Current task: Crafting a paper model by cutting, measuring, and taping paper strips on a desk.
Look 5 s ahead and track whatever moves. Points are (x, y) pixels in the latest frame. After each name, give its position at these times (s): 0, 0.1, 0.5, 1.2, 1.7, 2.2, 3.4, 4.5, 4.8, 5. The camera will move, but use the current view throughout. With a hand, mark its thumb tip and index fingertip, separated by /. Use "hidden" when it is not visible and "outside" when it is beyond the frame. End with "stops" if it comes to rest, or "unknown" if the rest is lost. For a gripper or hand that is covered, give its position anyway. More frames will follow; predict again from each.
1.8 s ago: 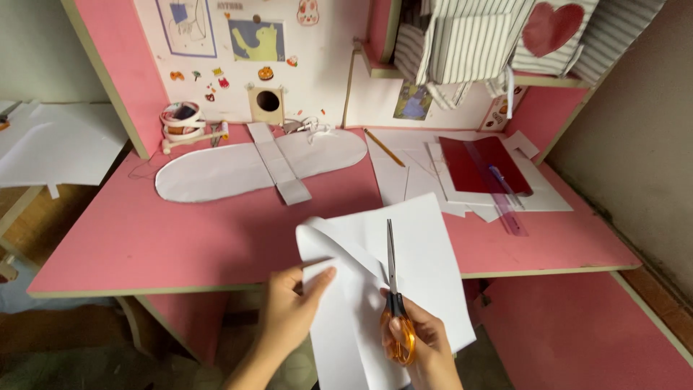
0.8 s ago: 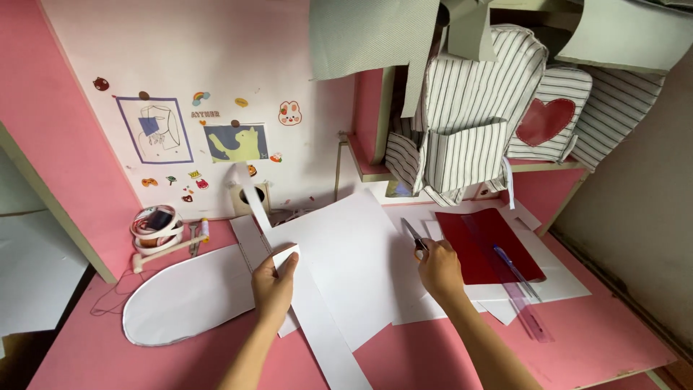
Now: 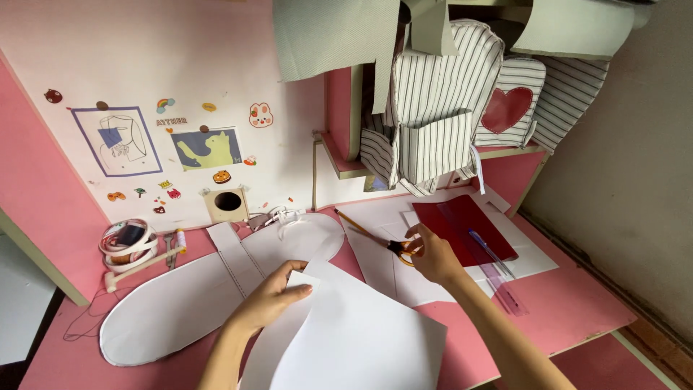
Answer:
orange-handled scissors: (394, 247) (395, 267) (397, 295) (368, 306) (364, 303) (384, 263) (383, 263) (364, 267) (346, 267) (345, 268)
large white paper sheet: (357, 341) (358, 341) (368, 359) (360, 378) (356, 378) (342, 357) (346, 357) (340, 360) (301, 357) (295, 350)
long wide white paper strip: (276, 347) (280, 352) (299, 358) (299, 367) (297, 368) (283, 367) (286, 384) (273, 368) (233, 355) (211, 349)
narrow white paper strip: (323, 249) (323, 243) (340, 257) (350, 266) (350, 266) (350, 266) (352, 256) (264, 219) stops
left hand: (310, 288)/(310, 269) (313, 286)/(314, 279) (322, 295)/(323, 283) (331, 304)/(328, 288) (320, 301)/(321, 291) (301, 284)/(292, 259) (327, 259)/(339, 261) (277, 340)/(265, 338) (228, 312)/(235, 302) (201, 308)/(206, 289)
right hand: (420, 256)/(407, 240) (413, 276)/(400, 259) (404, 310)/(406, 312) (364, 325)/(356, 305) (369, 320)/(359, 306) (385, 272)/(387, 263) (385, 271)/(385, 263) (372, 283)/(369, 286) (364, 277)/(368, 296) (365, 269)/(381, 291)

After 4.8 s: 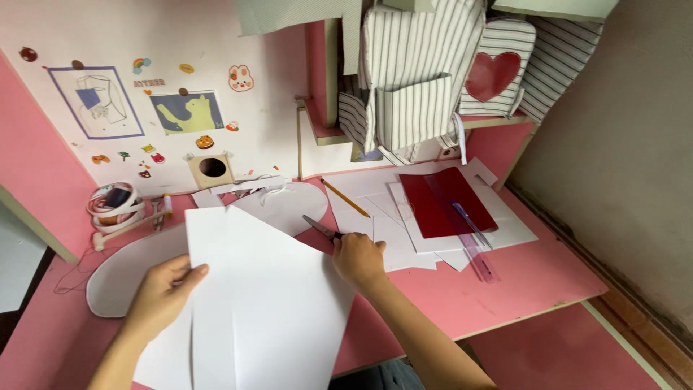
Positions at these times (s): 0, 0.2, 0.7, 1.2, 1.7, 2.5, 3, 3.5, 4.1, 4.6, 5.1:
large white paper sheet: (271, 309) (261, 300) (453, 266) (611, 313) (532, 306) (464, 234) (460, 251) stops
long wide white paper strip: (213, 309) (191, 302) (346, 297) (332, 298) (334, 305) (329, 298) (306, 282) (346, 326) (310, 329) (325, 344) (357, 323)
translucent purple ruler: (460, 225) (460, 225) (460, 225) (460, 225) (460, 225) (460, 225) (460, 225) (447, 210) (406, 209) (270, 293) (336, 206)
left hand: (206, 268)/(214, 260) (179, 263)/(185, 246) (319, 235)/(327, 235) (337, 258)/(342, 253) (339, 261)/(343, 252) (333, 254)/(339, 247) (314, 236)/(312, 230) (371, 320)/(364, 300) (415, 386)/(393, 366) outside (282, 304)/(278, 279)
right hand: (343, 241)/(346, 260) (341, 233)/(356, 254) (514, 307)/(505, 290) (689, 354)/(691, 320) (549, 347)/(567, 332) (432, 229)/(432, 229) (428, 265)/(424, 263) (459, 240)/(467, 227) (408, 271)/(412, 270) (328, 356)/(349, 338) (342, 284)/(359, 284)

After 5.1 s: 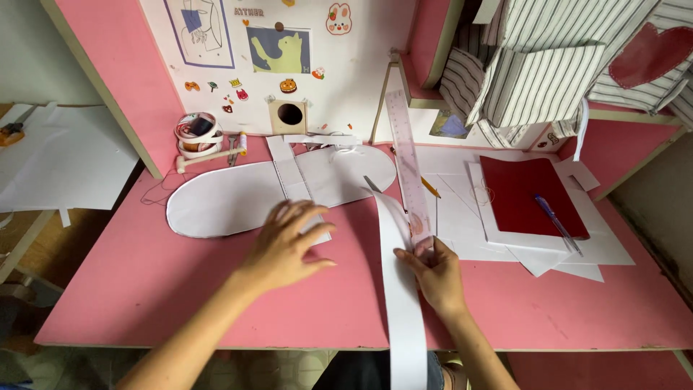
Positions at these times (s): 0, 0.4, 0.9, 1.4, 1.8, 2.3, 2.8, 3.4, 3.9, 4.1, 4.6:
long wide white paper strip: (403, 298) (400, 290) (421, 281) (576, 317) (584, 325) (578, 314) (359, 259) (326, 245) (326, 234) (297, 228) (303, 211)
translucent purple ruler: (409, 173) (396, 179) (474, 192) outside outside outside (445, 138) (333, 220) (333, 219) (310, 200) (316, 201)
blue ballpoint pen: (558, 224) (558, 224) (558, 224) (558, 224) (558, 224) (558, 224) (558, 224) (558, 224) (602, 234) (607, 235) (579, 216)
oval paper model with cross strip: (289, 186) (287, 182) (275, 139) (428, 227) (417, 215) (461, 188) stops
left hand: (337, 260)/(338, 234) (307, 205)/(315, 180) (254, 95)/(257, 91) (466, 260)/(475, 272) (414, 235)/(445, 222) (461, 227)/(485, 203) (373, 228)/(352, 249) (314, 200)/(315, 184) (340, 223)/(317, 178) (320, 211)/(285, 175) (322, 209)/(287, 189)
right hand: (398, 256)/(415, 260) (394, 263)/(414, 274) (429, 277)/(440, 285) (569, 327)/(581, 355) (586, 335)/(600, 363) (576, 323)/(586, 352) (382, 253)/(394, 256) (329, 262)/(339, 241) (584, 232)/(607, 233) (594, 253)/(604, 252) (562, 235)/(581, 228)

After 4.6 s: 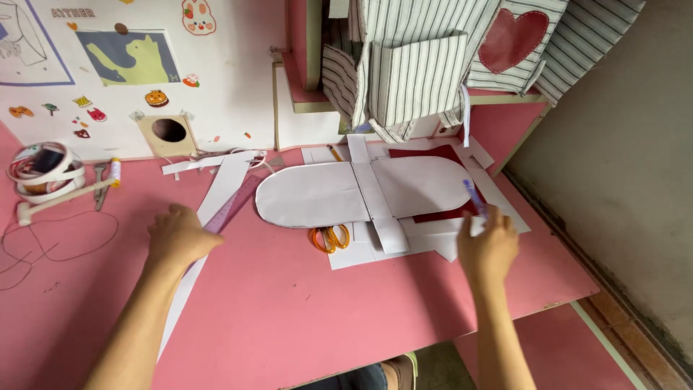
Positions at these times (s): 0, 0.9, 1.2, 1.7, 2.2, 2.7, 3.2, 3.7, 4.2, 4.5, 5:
long wide white paper strip: (202, 244) (184, 282) (241, 262) (235, 257) (233, 253) (239, 259) (237, 253) (228, 252) stops
translucent purple ruler: (211, 233) (179, 249) (205, 217) (208, 229) (212, 282) (214, 300) (209, 301) (209, 298) (206, 295) stops
blue ballpoint pen: (478, 203) (276, 223) (251, 233) (224, 237) (222, 240) (225, 239) (225, 241) (233, 214) (204, 225) (212, 223) (226, 215)
left hand: (225, 237)/(178, 221) (198, 234)/(191, 222) (217, 197)/(199, 188) (207, 203)/(205, 200) (221, 288)/(205, 232) (224, 375)/(220, 248) (218, 329)/(209, 233) stops
right hand: (468, 221)/(483, 212) (278, 223)/(289, 219) (253, 238)/(260, 244) (255, 246)/(247, 225) (254, 245)/(235, 233) (244, 251)/(240, 224) (258, 248)/(241, 227) (258, 204)/(242, 199) (246, 211)/(212, 232) (255, 208)/(219, 230) (265, 200)/(235, 217)

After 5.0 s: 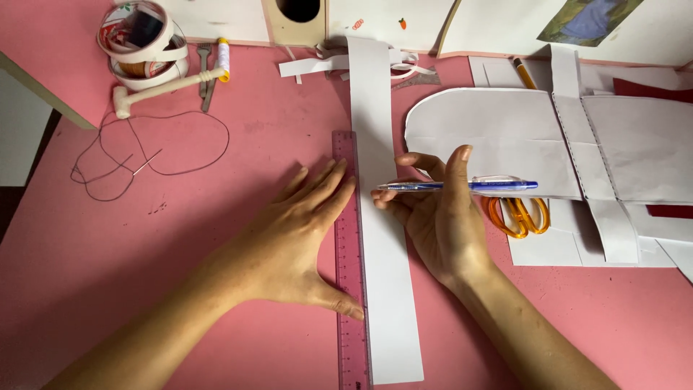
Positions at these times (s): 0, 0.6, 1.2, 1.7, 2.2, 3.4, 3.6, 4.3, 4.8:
blue ballpoint pen: (457, 186) (461, 184) (461, 185) (461, 186) (459, 186) (460, 186) (485, 149) (420, 135) (438, 128)
right hand: (467, 149)/(400, 165) (452, 145)/(402, 165) (451, 146)/(402, 166) (450, 147)/(403, 166) (447, 148)/(401, 167) (442, 147)/(404, 167) (436, 123)/(436, 150) (385, 105)/(394, 133) (419, 83)/(422, 68)

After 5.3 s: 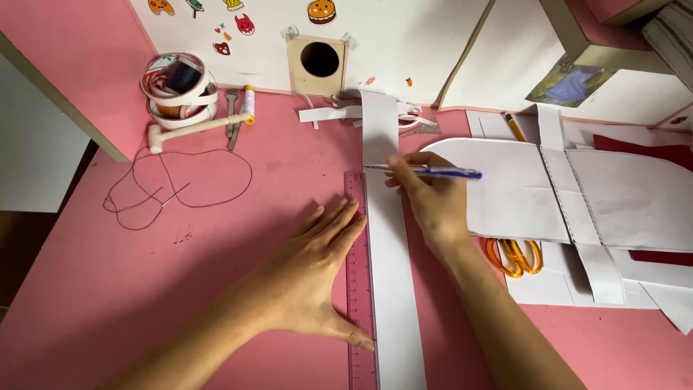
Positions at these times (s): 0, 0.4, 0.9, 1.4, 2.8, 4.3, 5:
long wide white paper strip: (388, 249) (388, 249) (388, 249) (388, 249) (388, 249) (380, 311) (383, 317)
translucent purple ruler: (360, 296) (360, 298) (360, 299) (359, 313) (359, 314) (350, 308) (348, 304)
blue ballpoint pen: (423, 170) (418, 180) (412, 189) (425, 328) (410, 193) outside (424, 197)
left hand: (370, 353)/(363, 214) (370, 356)/(362, 215) (370, 357)/(363, 216) (365, 356)/(363, 220) (367, 355)/(361, 219) (351, 323)/(344, 203) (356, 324)/(344, 201)
right hand: (400, 152)/(396, 164) (391, 163)/(403, 180) (386, 171)/(396, 191) (388, 299)/(415, 327) (387, 189)/(397, 211) (391, 386)/(371, 345) (425, 173)/(375, 167)

